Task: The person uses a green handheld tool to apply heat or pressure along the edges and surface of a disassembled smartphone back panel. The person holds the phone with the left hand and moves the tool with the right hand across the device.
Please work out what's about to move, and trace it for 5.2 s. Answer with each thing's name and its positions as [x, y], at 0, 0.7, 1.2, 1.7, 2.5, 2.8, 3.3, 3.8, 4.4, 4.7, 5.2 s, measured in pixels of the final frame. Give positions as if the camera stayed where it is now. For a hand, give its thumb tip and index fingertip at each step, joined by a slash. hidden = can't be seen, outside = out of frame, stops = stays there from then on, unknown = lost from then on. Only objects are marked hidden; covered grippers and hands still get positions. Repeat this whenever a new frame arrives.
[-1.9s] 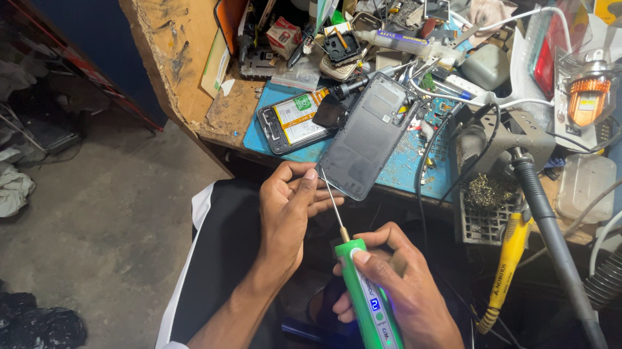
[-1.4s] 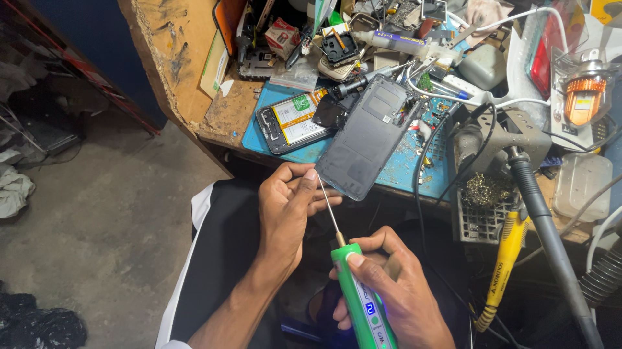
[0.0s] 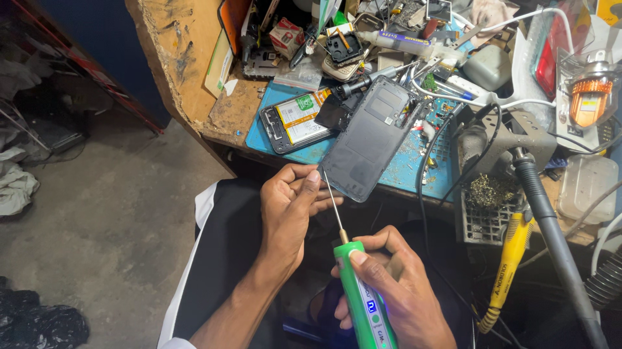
green handheld rotary tool: [365, 295] [364, 295] [362, 296] [363, 296] [360, 291] [360, 289] [359, 289] [352, 284] [354, 297] [352, 297] [350, 293]
right hand: [359, 254]/[356, 245] [358, 253]/[356, 244] [354, 252]/[351, 245] [354, 253]/[352, 244] [354, 249]/[353, 242] [354, 248]/[353, 244] [353, 244]/[352, 244] [355, 240]/[350, 240] [352, 254]/[349, 253] [348, 252]/[346, 252] [347, 250]/[345, 249]

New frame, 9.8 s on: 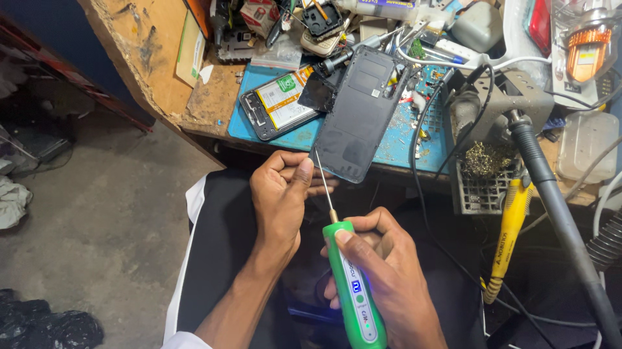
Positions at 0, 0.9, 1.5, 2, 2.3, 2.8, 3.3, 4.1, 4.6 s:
green handheld rotary tool: [351, 274] [351, 265] [351, 266] [351, 264] [350, 263] [349, 258] [349, 262] stops
right hand: [342, 229]/[342, 227] [346, 224]/[347, 225] [344, 221]/[345, 223] [344, 220]/[343, 222] [344, 216]/[347, 220] [346, 213]/[347, 215] [343, 216]/[345, 219] [345, 220]/[344, 223] [346, 221]/[346, 224]

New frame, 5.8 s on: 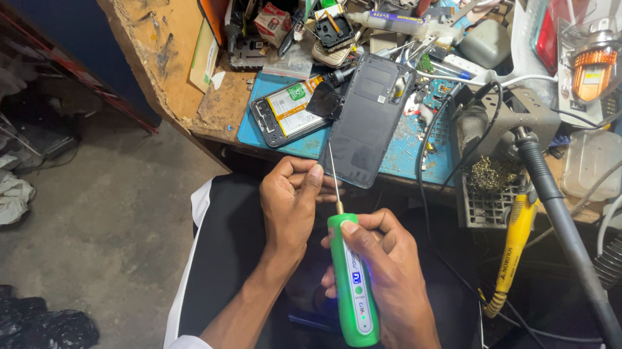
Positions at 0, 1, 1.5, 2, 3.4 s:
green handheld rotary tool: [352, 268] [354, 259] [354, 258] [356, 255] [356, 266]
right hand: [350, 224]/[349, 227] [353, 214]/[351, 218] [352, 215]/[352, 218] [354, 210]/[353, 212] [354, 220]/[352, 225]

